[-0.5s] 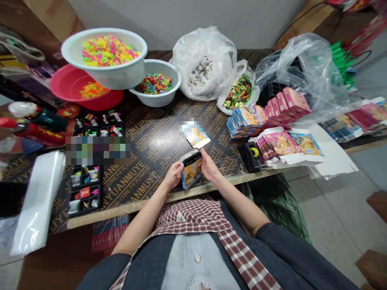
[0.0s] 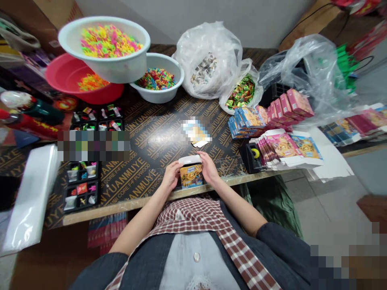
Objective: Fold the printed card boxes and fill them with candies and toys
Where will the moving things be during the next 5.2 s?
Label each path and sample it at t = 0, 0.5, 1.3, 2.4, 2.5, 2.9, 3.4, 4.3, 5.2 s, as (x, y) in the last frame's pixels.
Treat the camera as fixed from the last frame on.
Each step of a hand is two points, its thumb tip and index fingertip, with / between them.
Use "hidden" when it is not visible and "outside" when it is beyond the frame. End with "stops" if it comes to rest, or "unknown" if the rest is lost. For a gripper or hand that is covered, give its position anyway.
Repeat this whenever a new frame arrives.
blue printed card box: (191, 174) (192, 175) (193, 174) (203, 162) (204, 162) (205, 163) (205, 163) (219, 135) (222, 135)
blue printed card box: (197, 133) (197, 133) (197, 133) (197, 133) (197, 133) (197, 133) (197, 133) (197, 133) (181, 165)
left hand: (185, 164)/(183, 162) (187, 167)/(185, 168) (190, 170)/(190, 170) (198, 162)/(203, 158) (199, 162)/(204, 161) (199, 163)/(206, 158) (202, 165)/(205, 164) (180, 168)/(182, 164) unknown
right hand: (198, 156)/(197, 154) (200, 160)/(199, 164) (197, 169)/(196, 170) (262, 171)/(261, 172) (262, 170)/(261, 173) (224, 168)/(216, 164) (209, 160)/(202, 166) (221, 133)/(223, 126) (177, 153)/(183, 143)

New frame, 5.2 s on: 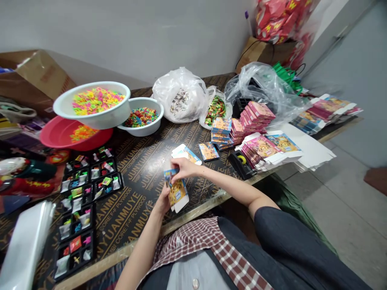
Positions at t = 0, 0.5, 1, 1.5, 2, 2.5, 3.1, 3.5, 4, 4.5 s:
blue printed card box: (177, 190) (176, 192) (163, 190) (169, 192) (178, 193) (176, 196) (185, 184) (187, 187) stops
right hand: (169, 180)/(173, 169) (206, 136)/(208, 129) (216, 140)/(213, 136) (200, 155)/(198, 149) (179, 194)/(189, 185) (184, 201)/(178, 184) (186, 186)/(188, 182) (192, 177)/(187, 178) (189, 179)/(189, 178) (192, 184)/(190, 182)

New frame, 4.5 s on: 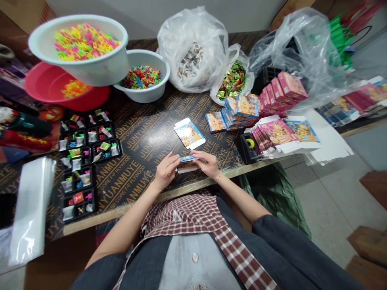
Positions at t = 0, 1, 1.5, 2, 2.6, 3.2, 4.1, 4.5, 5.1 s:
blue printed card box: (187, 164) (197, 160) (197, 161) (198, 159) (197, 158) (191, 171) (167, 171) (139, 173) (176, 166)
black tray of candies and toys: (106, 150) (106, 150) (106, 150) (106, 150) (106, 150) (106, 150) (119, 157) (165, 145) (192, 162)
left hand: (180, 165)/(179, 161) (190, 159)/(201, 155) (189, 160)/(202, 153) (190, 160)/(198, 151) (190, 161)/(197, 157) (179, 171)/(187, 170) (176, 178)/(176, 164) (148, 181)/(144, 157) (180, 178)/(175, 152)
right hand: (192, 160)/(190, 158) (257, 154)/(256, 153) (261, 159)/(260, 161) (243, 159)/(241, 158) (202, 162)/(195, 161) (195, 140)/(197, 142) (124, 164)/(110, 145) (169, 155)/(159, 134) (194, 171)/(182, 151)

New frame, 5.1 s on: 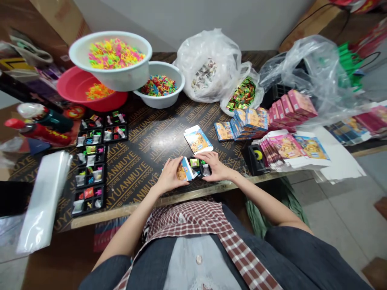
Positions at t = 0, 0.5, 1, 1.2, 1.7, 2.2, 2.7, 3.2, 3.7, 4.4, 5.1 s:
blue printed card box: (184, 170) (187, 168) (196, 173) (198, 171) (197, 176) (197, 177) (197, 177) (212, 164) (214, 165) (212, 166) (211, 169)
left hand: (187, 182)/(184, 157) (190, 176)/(189, 155) (197, 173)/(200, 160) (190, 165)/(194, 166) (191, 167)/(189, 162) (193, 171)/(190, 169) (191, 172)/(191, 175) (201, 166)/(207, 161) (201, 167)/(208, 164) (200, 166)/(208, 161) (208, 177)/(213, 177)
right hand: (202, 177)/(191, 156) (203, 160)/(202, 152) (207, 153)/(198, 154) (199, 158)/(197, 158) (204, 164)/(201, 160) (200, 167)/(201, 167) (202, 170)/(201, 170) (269, 166)/(267, 163) (269, 169)/(268, 171) (223, 170)/(214, 167) (214, 166)/(207, 174)

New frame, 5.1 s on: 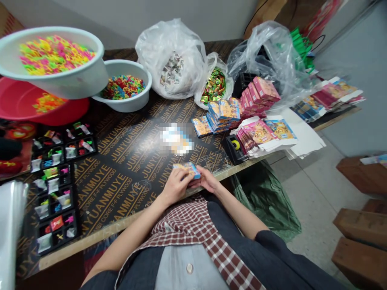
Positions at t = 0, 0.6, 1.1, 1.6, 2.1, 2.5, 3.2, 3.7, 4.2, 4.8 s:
blue printed card box: (189, 171) (173, 155) (201, 125) stops
blue printed card box: (177, 139) (177, 139) (176, 139) (168, 157) (162, 169) (174, 162) (173, 173) (173, 178) (176, 175) (183, 172)
left hand: (189, 179)/(194, 177) (166, 164)/(154, 155) (149, 172)/(145, 166) (156, 170)/(152, 158) (167, 178)/(170, 165) (160, 167)/(165, 164) (162, 168)/(167, 168) (165, 176)/(167, 172) (170, 173)/(170, 173) (178, 171)/(185, 164)
right hand: (193, 166)/(189, 174) (175, 166)/(175, 144) (177, 138)/(177, 126) (163, 157)/(166, 145) (172, 166)/(167, 155) (178, 159)/(180, 157) (176, 170)/(177, 166) (181, 166)/(179, 167) (180, 166)/(180, 166) (220, 158)/(220, 152)

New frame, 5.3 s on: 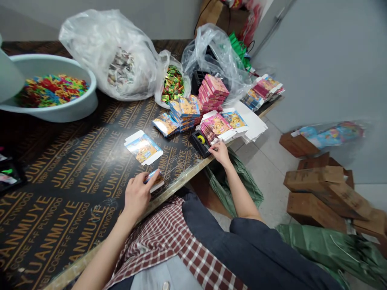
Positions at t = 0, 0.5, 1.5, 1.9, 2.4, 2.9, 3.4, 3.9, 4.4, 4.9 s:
blue printed card box: (155, 180) (155, 175) (154, 174) (131, 190) (134, 188) (127, 196) (97, 219) (103, 200) (139, 189) (139, 184)
black tray of candies and toys: outside outside outside outside outside outside (57, 179) (126, 174) (150, 183) (144, 170)
left hand: (144, 183)/(158, 170) (147, 176)/(154, 168) (152, 175)/(155, 171) (127, 200)/(135, 197) (147, 194)/(141, 178) (144, 197)/(136, 180) (110, 221)/(107, 189) (113, 210)/(96, 186) (148, 199)/(136, 174) (149, 190)/(135, 168)
right hand: (208, 149)/(208, 150) (211, 153)/(212, 156) (156, 173)/(157, 181) (130, 154)/(135, 156) (6, 204)/outside (3, 203)/outside (74, 186)/(50, 167) (138, 182)/(120, 160) (156, 189)/(132, 176) (147, 172)/(145, 167)

